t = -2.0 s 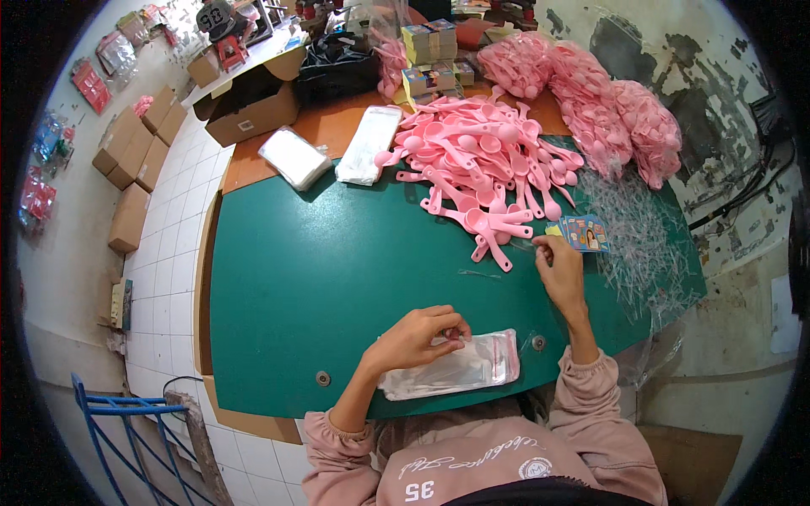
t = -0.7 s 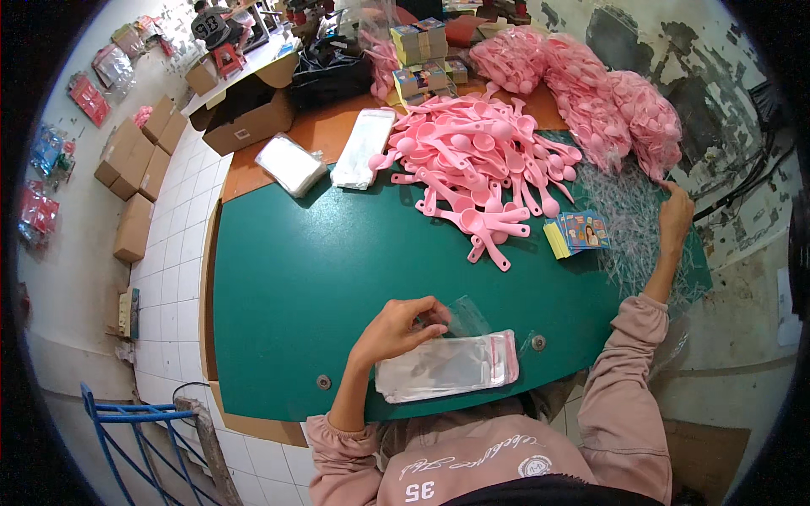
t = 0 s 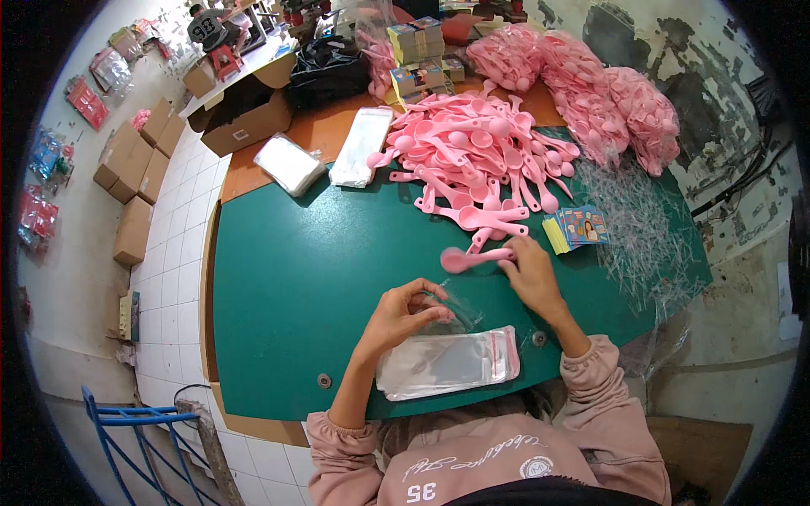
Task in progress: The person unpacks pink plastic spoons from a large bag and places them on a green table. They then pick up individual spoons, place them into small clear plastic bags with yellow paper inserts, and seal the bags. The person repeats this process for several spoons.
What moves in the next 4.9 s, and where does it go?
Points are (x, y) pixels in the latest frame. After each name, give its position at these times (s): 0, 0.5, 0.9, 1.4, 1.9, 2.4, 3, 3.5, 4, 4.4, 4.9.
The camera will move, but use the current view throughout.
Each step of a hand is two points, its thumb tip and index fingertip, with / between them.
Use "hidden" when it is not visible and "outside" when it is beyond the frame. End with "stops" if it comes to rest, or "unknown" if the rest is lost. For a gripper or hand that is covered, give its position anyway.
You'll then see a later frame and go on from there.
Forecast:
pink plastic spoon: (476, 258) (480, 291) (489, 278) (461, 307) (433, 311) (420, 308) (424, 310) (433, 314) (449, 328) (460, 306) (451, 302)
small clear plastic bag: (443, 316) (439, 324) (446, 321) (454, 310) (451, 282) (440, 280) (442, 292) (452, 301) (467, 312) (473, 298) (436, 284)
printed card with yellow back: (583, 225) (583, 225) (583, 225) (583, 225) (583, 225) (567, 210) (485, 252) (472, 283) (463, 307) (453, 293) (431, 269)
left hand: (445, 312)/(441, 301) (444, 314)/(442, 295) (445, 311)/(446, 292) (451, 303)/(459, 293) (435, 268)/(454, 274) (428, 269)/(444, 273) (436, 274)/(448, 278) (452, 297)/(456, 286) (451, 319)/(453, 267) (435, 313)/(440, 265) (430, 344)/(406, 306)
right hand: (501, 262)/(504, 248) (522, 269)/(519, 259) (526, 268)/(527, 257) (493, 278)/(496, 270) (571, 230)/(572, 217) (598, 225)/(602, 212) (534, 246)/(529, 236) (508, 281)/(504, 267) (480, 305)/(482, 287) (495, 291)/(498, 278) (456, 354)/(452, 336)

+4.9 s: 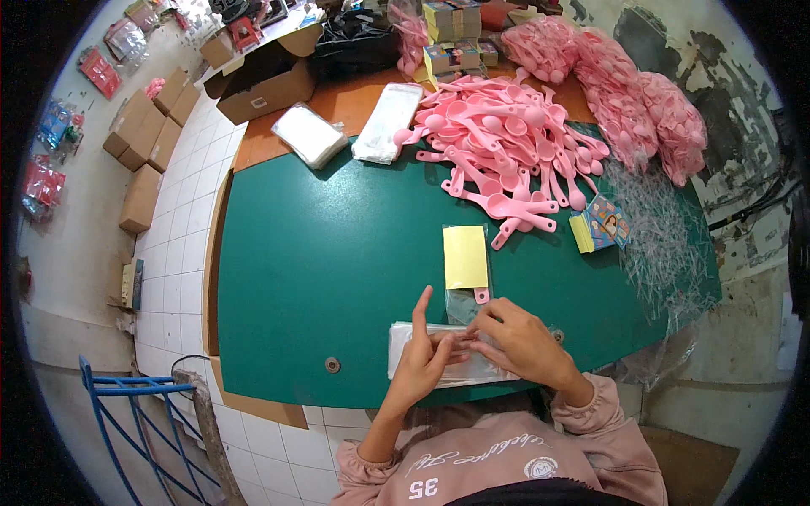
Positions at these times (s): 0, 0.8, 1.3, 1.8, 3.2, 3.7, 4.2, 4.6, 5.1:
pink plastic spoon: (481, 293) (512, 313) (501, 327) (501, 330) (299, 217) stops
small clear plastic bag: (466, 273) (482, 300) (476, 305) (477, 323) (279, 214) stops
printed card with yellow back: (464, 257) (472, 286) (475, 289) (472, 303) (274, 210) stops
pink plastic spoon: (521, 214) (521, 214) (521, 214) (521, 214) (523, 217) (549, 258) (530, 285) (534, 280) (499, 305)
small clear plastic bag: hidden hidden hidden hidden (469, 355) (470, 338) (473, 315) (477, 315) (486, 307)
left hand: (448, 335)/(427, 293) (469, 344)/(476, 315) (464, 347)/(472, 333) (452, 375)/(453, 357) (462, 326)/(463, 306) (479, 321)/(473, 311) (472, 301)/(471, 280) (478, 300)/(478, 281) (483, 301)/(490, 294)
right hand: (475, 348)/(474, 329) (494, 377)/(493, 364) (683, 269)/(686, 256) (497, 358)/(497, 343) (551, 231)/(556, 220) (583, 248)/(583, 246) (566, 267)/(570, 265) (571, 263)/(576, 261) (522, 280)/(529, 275)

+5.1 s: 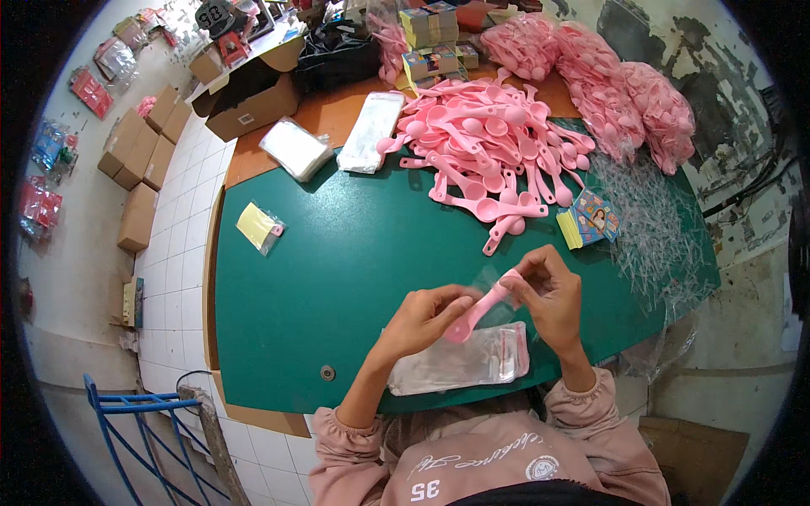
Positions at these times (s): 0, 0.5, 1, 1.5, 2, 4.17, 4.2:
pink plastic spoon: (482, 306) (432, 311) (443, 313) (451, 311) (464, 328) stops
small clear plastic bag: (471, 309) (446, 281) (463, 290) (468, 290) (477, 312) (444, 312) (444, 312)
printed card with yellow back: (595, 218) (593, 216) (528, 241) (514, 263) (484, 302) (440, 296) (440, 297)
left hand: (468, 303)/(476, 295) (422, 265)/(447, 274) (452, 275)/(466, 283) (459, 275)/(471, 283) (480, 294)/(477, 264) (443, 373)/(410, 325) (442, 373)/(409, 325)
right hand: (505, 280)/(512, 274) (614, 213)/(626, 203) (571, 225)/(565, 211) (550, 243)/(541, 230) (496, 301)/(488, 284) (457, 386)/(457, 372) (457, 386)/(457, 372)

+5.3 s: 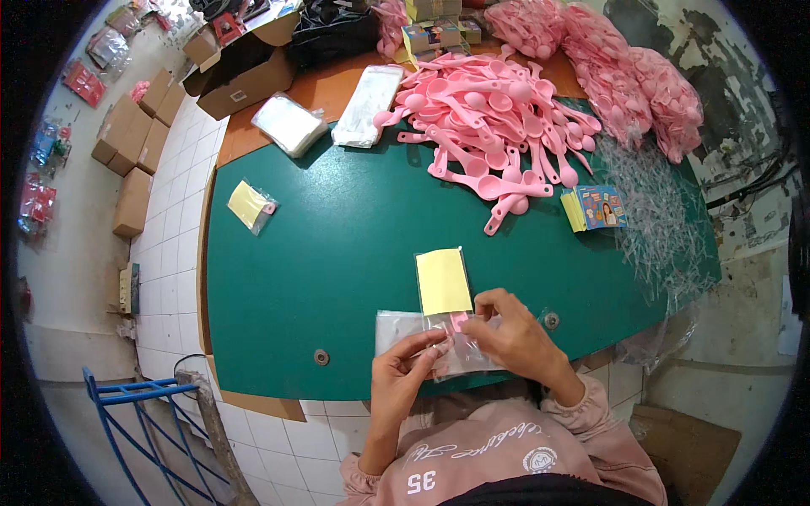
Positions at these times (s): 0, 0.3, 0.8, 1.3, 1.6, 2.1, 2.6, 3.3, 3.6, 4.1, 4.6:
pink plastic spoon: (458, 321) (462, 326) (467, 328) (465, 328) (369, 306) (271, 253) stops
small clear plastic bag: (447, 301) (449, 313) (443, 301) (443, 299) (364, 271) (289, 227) stops
printed card with yellow back: (443, 281) (443, 290) (437, 295) (440, 291) (365, 263) (293, 223) stops
pink plastic spoon: hidden (513, 188) (513, 188) (513, 188) (513, 188) (511, 194) (548, 298) (533, 285) (521, 288) (500, 295) (440, 293)
small clear plastic bag: hidden hidden hidden hidden (442, 343) (456, 340) (456, 336) (456, 302) (468, 299) (490, 292) (454, 262)
left hand: (432, 350)/(437, 332) (431, 354)/(432, 337) (444, 350)/(435, 347) (433, 343)/(426, 320) (343, 302)/(332, 277) (486, 324)/(485, 303) (483, 315)/(481, 305) (474, 289)/(472, 271) (479, 286)/(482, 268) (493, 280)/(500, 285) (457, 231)/(475, 229)
right hand: (478, 341)/(473, 320) (479, 340)/(478, 325) (475, 329)/(481, 329) (475, 330)/(470, 301) (487, 311)/(482, 283) (523, 222)/(513, 206) (573, 274)/(573, 262) (568, 278)/(573, 267) (552, 272)/(557, 261) (562, 263)/(538, 261) (621, 198)/(629, 195)

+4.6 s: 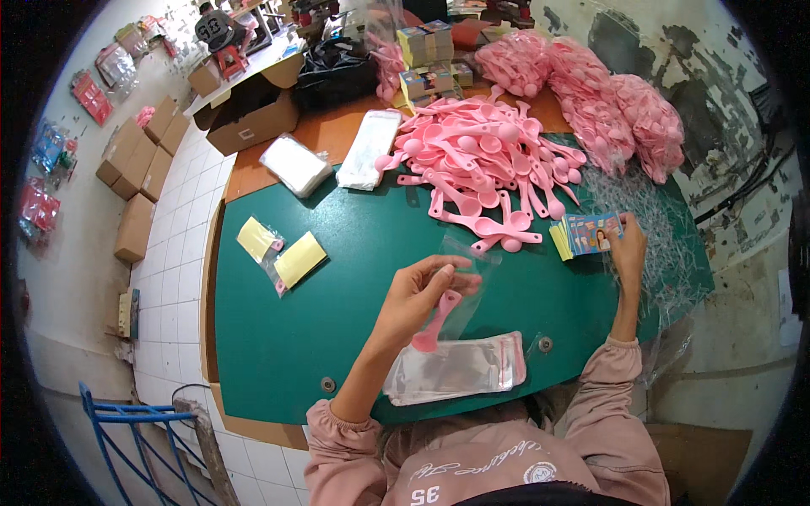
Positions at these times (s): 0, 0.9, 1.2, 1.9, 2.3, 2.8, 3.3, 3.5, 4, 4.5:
pink plastic spoon: (437, 321) (446, 347) (462, 321) (462, 342) (461, 348) (461, 356) (468, 353) (466, 352) (476, 361) (476, 359)
small clear plastic bag: (449, 293) (461, 328) (473, 309) (446, 323) (442, 326) (441, 336) (451, 333) (447, 336) (457, 344) (454, 332)
printed card with yellow back: (591, 233) (480, 304) (465, 306) (443, 306) (440, 311) (440, 321) (448, 319) (442, 320) (452, 328) (451, 326)
left hand: (452, 265)/(468, 263) (481, 301)/(474, 247) (448, 336)/(457, 274) (440, 364)/(427, 331) (429, 377)/(418, 339) (440, 384)/(419, 339) (445, 381)/(467, 371) (437, 382)/(462, 375) (441, 386)/(443, 371) (445, 370)/(438, 366)
right hand: (608, 223)/(616, 219) (494, 296)/(491, 280) (495, 301)/(495, 290) (478, 375)/(468, 350) (449, 392)/(448, 378) (456, 401)/(456, 393) (664, 224)/(661, 215) (519, 342)/(520, 309) (483, 369)/(484, 353) (482, 349)/(490, 342)

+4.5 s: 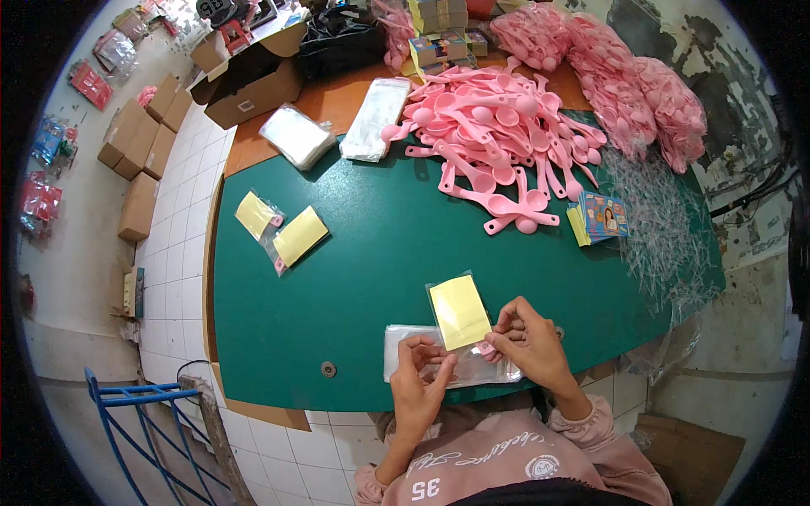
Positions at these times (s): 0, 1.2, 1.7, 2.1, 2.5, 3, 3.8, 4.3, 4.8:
pink plastic spoon: (485, 348) (297, 279) stops
small clear plastic bag: (462, 318) (298, 249) stops
printed card with yellow back: (459, 311) (300, 244) stops
pink plastic spoon: (523, 210) (550, 276) (537, 331) (538, 333) (548, 263) (529, 271) (449, 299) (447, 291) (446, 293)
small clear plastic bag: hidden (466, 352) (462, 351) (462, 337) (465, 304) (458, 310) (467, 265) (467, 257) (471, 268)
printed card with yellow back: (605, 215) (605, 215) (605, 215) (605, 215) (605, 215) (605, 215) (605, 213) (605, 212) (496, 257)
left hand: (451, 356)/(444, 352) (479, 335)/(481, 316) (480, 331)/(480, 315) (474, 324)/(469, 315) (469, 296)/(464, 277) (473, 293)/(475, 265) (454, 250)/(474, 261) (454, 246)/(469, 252) (454, 256)/(462, 260)
right hand: (491, 336)/(499, 329) (580, 264)/(574, 258) (558, 310)/(559, 296) (555, 313)/(557, 301) (583, 261)/(588, 250) (566, 258)/(570, 242) (594, 222)/(576, 217) (622, 205)/(626, 203) (525, 239)/(522, 225)

